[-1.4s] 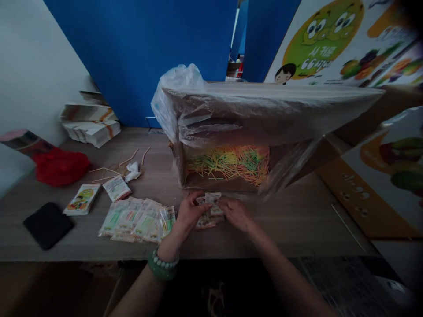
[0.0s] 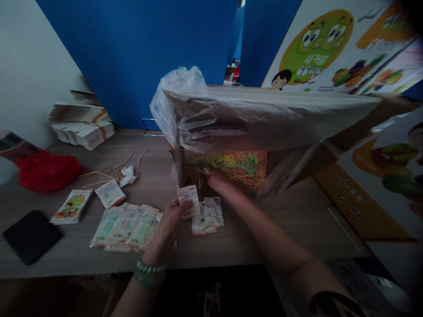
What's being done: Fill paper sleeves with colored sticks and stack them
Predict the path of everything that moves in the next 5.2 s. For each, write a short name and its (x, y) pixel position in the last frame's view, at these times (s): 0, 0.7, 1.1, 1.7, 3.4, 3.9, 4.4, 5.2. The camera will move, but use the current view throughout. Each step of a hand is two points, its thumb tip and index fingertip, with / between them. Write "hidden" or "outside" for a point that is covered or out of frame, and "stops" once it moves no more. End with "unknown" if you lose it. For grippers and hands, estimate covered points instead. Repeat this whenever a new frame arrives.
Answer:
printed paper sleeve: (188, 202) (183, 205) (203, 191) (208, 175) (203, 195) (207, 195) (207, 191) (207, 191)
bunch of yellow-green sticks: hidden (217, 167) (222, 170) (230, 175) (211, 186) (208, 192) stops
left hand: (194, 201)/(192, 197) (189, 204)/(189, 200) (209, 193)/(207, 188) (216, 177)/(211, 173) unknown

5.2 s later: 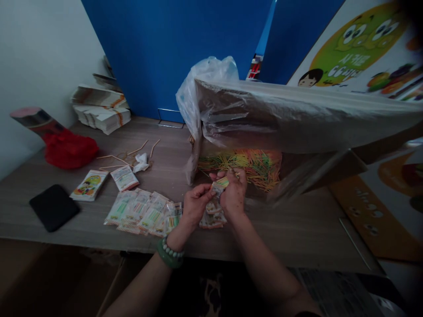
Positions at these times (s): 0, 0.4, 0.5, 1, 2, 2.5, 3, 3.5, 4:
pile of filled paper sleeves: (143, 212) (143, 212) (143, 212) (143, 212) (151, 214) (147, 215) (144, 219) (140, 231) (149, 221)
printed paper sleeve: (219, 186) (214, 196) (213, 195) (208, 195) (174, 218) (166, 217) hidden hidden hidden
bunch of yellow-green sticks: (221, 184) (216, 189) (214, 191) (208, 197) hidden hidden hidden hidden hidden
left hand: (217, 192)/(217, 187) (216, 190)/(217, 187) (215, 187)/(216, 187) (206, 186)/(207, 184) (135, 210)/(131, 203) unknown
right hand: (230, 167)/(231, 172) (215, 173)/(213, 176) (211, 176)/(208, 180) (216, 192)/(216, 193) (174, 225)/(181, 223) (166, 224)/(176, 213) (164, 224)/(168, 215) (158, 236)/(156, 215) (159, 231)/(159, 206)

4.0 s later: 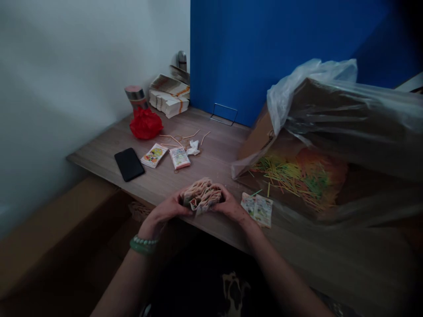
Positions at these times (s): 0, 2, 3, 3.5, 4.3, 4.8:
pile of filled paper sleeves: (202, 196) (196, 194) (125, 218) (142, 231) (162, 226) (161, 225)
left hand: (196, 214)/(202, 191) (208, 211)/(202, 186) (126, 236)/(125, 208) (141, 236)/(146, 221) (161, 230)/(162, 221) (154, 231)/(154, 219)
right hand: (208, 208)/(208, 187) (202, 205)/(202, 189) (127, 232)/(127, 213) (159, 212)/(154, 204) (170, 213)/(165, 204) (169, 212)/(165, 203)

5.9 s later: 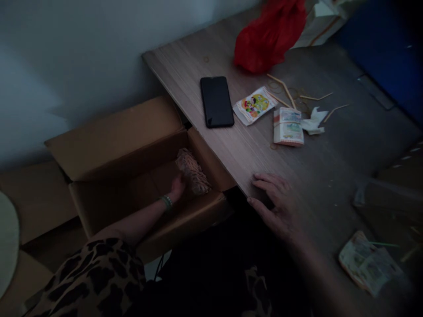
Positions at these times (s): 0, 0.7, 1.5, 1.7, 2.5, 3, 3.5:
stack of empty paper sleeves: (366, 262) (366, 262) (362, 252) (359, 257) (361, 243) (389, 254) (394, 247)
left hand: (184, 180)/(185, 174) (190, 172)/(187, 176) (347, 241)/(342, 238) (340, 244)/(347, 247) (372, 255)/(364, 235) (406, 268)/(389, 241) (383, 224)/(363, 208)
right hand: (251, 197)/(250, 184) (246, 196)/(249, 182) (379, 279)/(375, 268) (374, 281)/(369, 269) (422, 269)/(395, 247) outside (406, 257)/(396, 250)

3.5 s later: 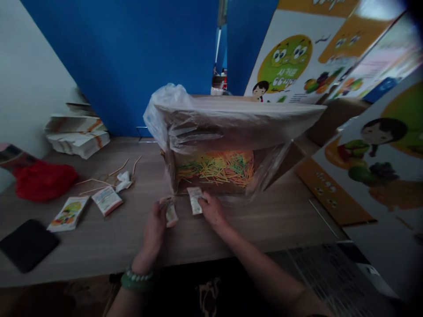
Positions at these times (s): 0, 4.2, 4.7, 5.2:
stack of empty paper sleeves: (195, 200) (163, 213) stops
printed paper sleeve: (170, 211) (201, 238) stops
left hand: (171, 205)/(168, 202) (197, 229)/(200, 235) stops

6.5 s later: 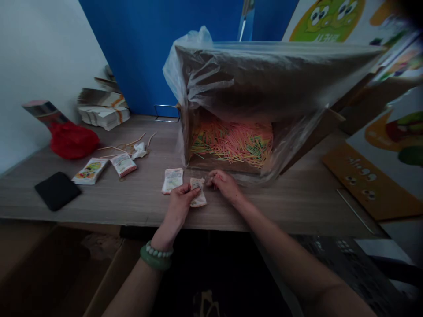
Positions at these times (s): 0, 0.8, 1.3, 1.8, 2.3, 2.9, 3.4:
stack of empty paper sleeves: (172, 180) (172, 180) (172, 180) (172, 180) (176, 181) (192, 193) (199, 175)
printed paper sleeve: (198, 192) (204, 199) (199, 193) (185, 203) (163, 201) (137, 199) (137, 199)
bunch of pink sticks: (212, 178) (209, 180) (201, 185) (184, 205) (162, 203) (137, 200) (137, 200)
printed paper sleeve: hidden hidden hidden hidden hidden (183, 172) (180, 182)
left hand: (203, 189)/(201, 189) (210, 195)/(209, 197) (198, 185)/(200, 188) (184, 191)/(188, 193) unknown
right hand: (212, 178)/(209, 177) (207, 174)/(210, 179) (207, 183)/(204, 180) (193, 195)/(195, 199) (183, 180)/(184, 173) (196, 177)/(195, 180) (204, 174)/(207, 182)

